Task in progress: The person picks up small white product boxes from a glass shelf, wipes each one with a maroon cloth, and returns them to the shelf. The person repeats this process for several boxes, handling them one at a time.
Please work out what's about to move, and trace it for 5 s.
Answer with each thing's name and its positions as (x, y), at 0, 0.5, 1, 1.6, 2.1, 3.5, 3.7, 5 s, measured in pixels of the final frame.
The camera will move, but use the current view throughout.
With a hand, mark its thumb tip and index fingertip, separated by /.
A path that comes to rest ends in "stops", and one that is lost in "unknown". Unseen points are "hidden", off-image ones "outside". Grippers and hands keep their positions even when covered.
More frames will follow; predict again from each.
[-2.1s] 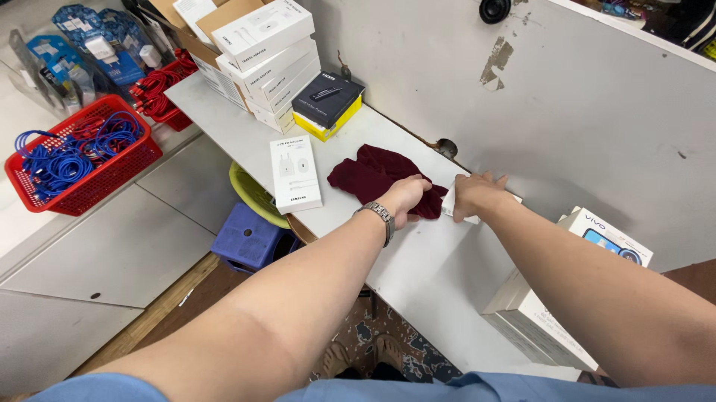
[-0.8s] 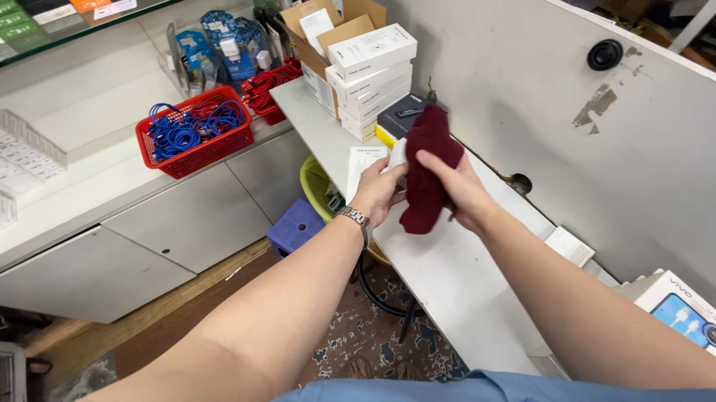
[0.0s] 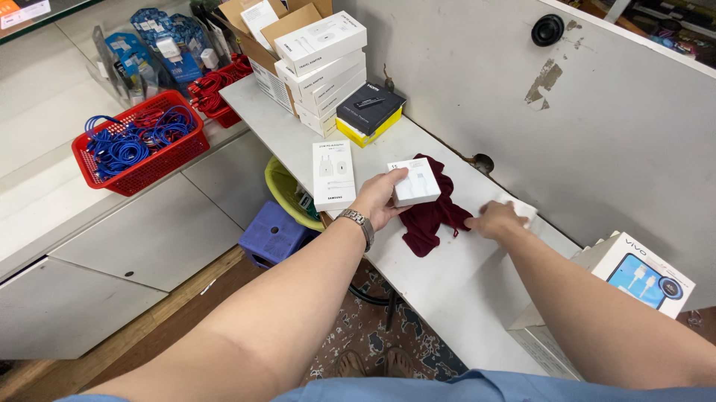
maroon cloth: (434, 212) (434, 212) (434, 212) (434, 212) (392, 173) (424, 186) (424, 186) hidden
small white cable box: (414, 181) (411, 173) (405, 163) (379, 185) (355, 178) (200, 222) (132, 254) outside
small white box with tan label: (517, 209) (480, 204) (477, 209) (380, 153) (356, 163) (214, 208) (138, 240) outside
left hand: (404, 170)/(404, 176) (402, 169)/(398, 164) (398, 156)/(394, 152) (371, 151)/(374, 157) (361, 180)/(352, 178) (206, 218)/(172, 214) (137, 252)/(125, 235) outside
right hand: (467, 221)/(486, 214) (461, 216)/(485, 184) (447, 212)/(474, 186) (400, 137)/(395, 140) (398, 147)/(396, 131) (238, 195)/(236, 195) (168, 221)/(172, 215) outside

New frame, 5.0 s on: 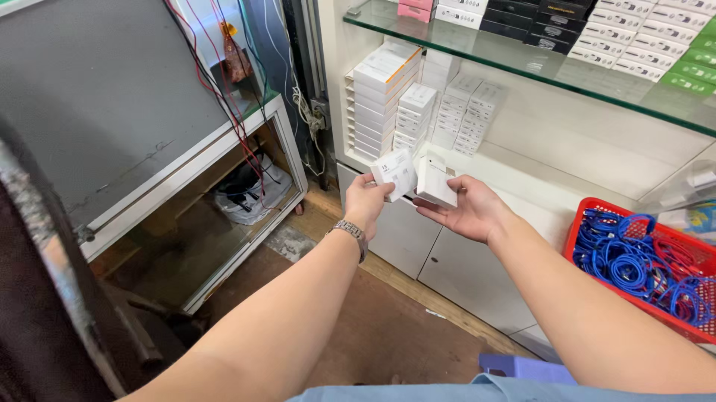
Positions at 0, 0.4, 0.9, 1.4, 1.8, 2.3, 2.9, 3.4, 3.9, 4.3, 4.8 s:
small white cable box: (394, 173) (416, 144) (431, 154) (427, 150) (422, 158) (431, 148) stops
small white box with tan label: (436, 181) (442, 149) (450, 156) (443, 151) (438, 152) stops
left hand: (391, 185)/(378, 175) (410, 156)/(403, 147) (428, 169)/(418, 159) (423, 163)/(416, 164) (408, 157)/(408, 160) (429, 162)/(430, 163) (434, 153)/(438, 157) (505, 136)/(503, 144) (641, 238)/(635, 243) outside outside
right hand: (448, 182)/(428, 177) (454, 149)/(436, 149) (458, 157)/(446, 159) (450, 151)/(437, 153) (448, 154)/(439, 158) (437, 163)/(444, 158) (438, 155)/(438, 156) (512, 146)/(503, 146) (646, 256)/(631, 247) outside outside

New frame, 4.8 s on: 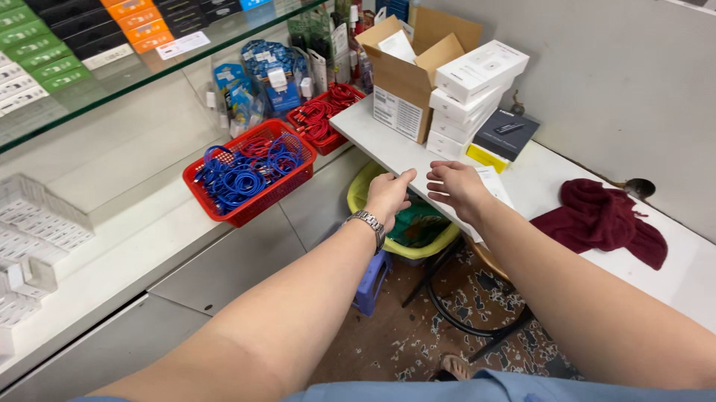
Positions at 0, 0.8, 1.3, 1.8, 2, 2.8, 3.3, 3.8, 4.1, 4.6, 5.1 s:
maroon cloth: (602, 221) (602, 221) (585, 225) (598, 174) (595, 169) (549, 198) stops
white Samsung adapter box with hang tab: (492, 192) (472, 197) (488, 181) (502, 192) (498, 190) (438, 168) (260, 204) (112, 271) (48, 272) (75, 232) (128, 213)
left hand: (413, 170)/(397, 176) (469, 188)/(466, 192) (507, 184)/(479, 165) (526, 187)/(510, 163) (521, 192)/(509, 163) (441, 166)/(430, 177) (268, 243)/(237, 234) (97, 317)/(116, 315) (38, 311)/(43, 317) (61, 264)/(65, 264) (130, 234)/(136, 237)
right hand: (437, 172)/(432, 167) (511, 188)/(495, 182) (588, 202)/(598, 177) (571, 140)/(557, 129) (563, 143)/(547, 132) (468, 164)/(452, 160) (295, 224)/(266, 199) (129, 272)/(133, 273) (84, 285)/(80, 283) (100, 239)/(99, 243) (154, 219)/(148, 215)

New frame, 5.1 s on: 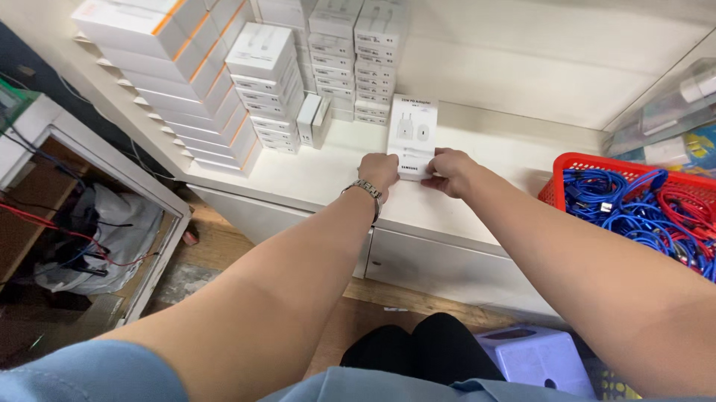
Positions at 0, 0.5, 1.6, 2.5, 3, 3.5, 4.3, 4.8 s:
white Samsung adapter box with hang tab: (412, 136) (404, 112) (398, 127) stops
left hand: (394, 162)/(394, 168) (391, 135)/(373, 128) (509, 160)/(508, 162) outside outside outside unknown
right hand: (429, 171)/(424, 155) (412, 139)/(413, 133) (542, 159)/(519, 161) outside outside outside unknown

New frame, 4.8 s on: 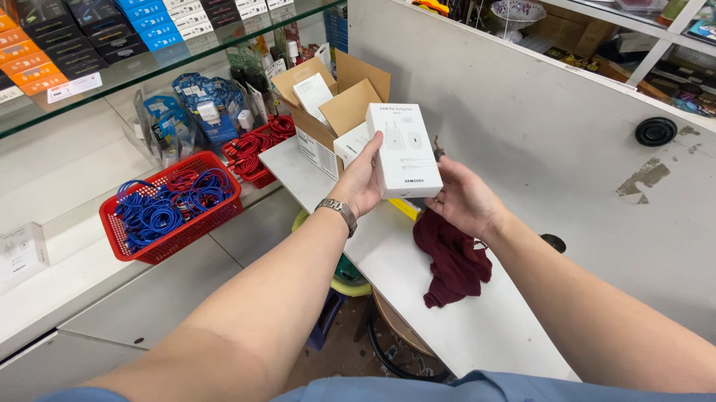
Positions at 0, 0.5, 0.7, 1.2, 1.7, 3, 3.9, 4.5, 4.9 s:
maroon cloth: (451, 259) (439, 222) (400, 189) (420, 191) (413, 196) (367, 202) (365, 191) (390, 189) (378, 194)
white Samsung adapter box: (403, 150) (364, 184) (351, 185) (363, 197) (373, 216) (332, 213) (316, 204) (326, 196) (299, 217)
left hand: (379, 132)/(400, 138) (346, 175)/(356, 173) (341, 182)/(351, 175) (345, 188)/(365, 183) (365, 204)/(364, 195) (349, 233)/(338, 204) (296, 203)/(309, 202) (288, 203)/(301, 205) (279, 198)/(291, 204)
right hand: (441, 165)/(425, 170) (449, 216)/(446, 204) (400, 188)/(399, 169) (417, 169)/(425, 152) (408, 174)/(417, 162) (360, 169)/(358, 161) (363, 174)/(368, 162) (395, 154)/(382, 155) (367, 171)/(363, 168)

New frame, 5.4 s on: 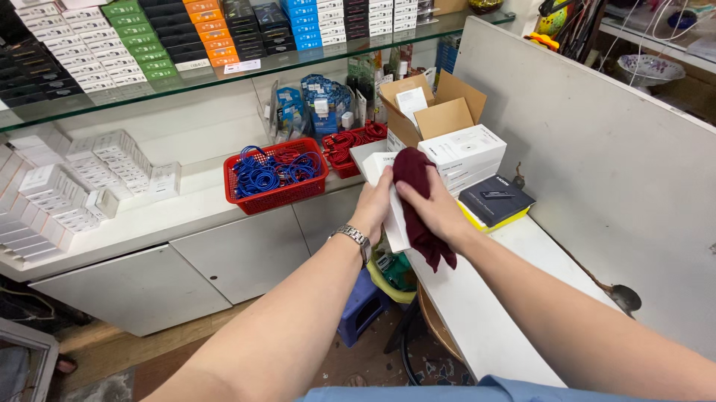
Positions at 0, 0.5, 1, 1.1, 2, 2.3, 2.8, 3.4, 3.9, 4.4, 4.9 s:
maroon cloth: (422, 207) (439, 214) (436, 247) (453, 250) (530, 277) (529, 276) (529, 276) (544, 285) (564, 230) (543, 202) (525, 188)
white Samsung adapter box: (386, 199) (403, 201) (387, 200) (405, 208) (447, 261) (451, 270) stops
white Samsung adapter box: (462, 148) (462, 148) (462, 148) (462, 148) (462, 148) (445, 77) (471, 92) (563, 141) (635, 178) (601, 178) (557, 189)
left hand: (390, 167)/(394, 176) (404, 173)/(369, 178) (397, 165)/(354, 186) (389, 177)/(395, 188) (440, 224)/(431, 229) (427, 155)/(430, 167) (459, 160)/(463, 175) (488, 158)/(507, 178) (517, 179)/(535, 193) (518, 169)/(539, 186) (512, 217)/(507, 182)
right hand: (411, 184)/(422, 170) (449, 161)/(416, 175) (426, 200)/(410, 211) (431, 215)/(425, 216) (509, 276)/(532, 254) (475, 185)/(476, 190) (493, 178)/(488, 175) (538, 287)/(550, 269) (547, 221)/(577, 207) (524, 211)/(556, 200) (509, 176)/(539, 167)

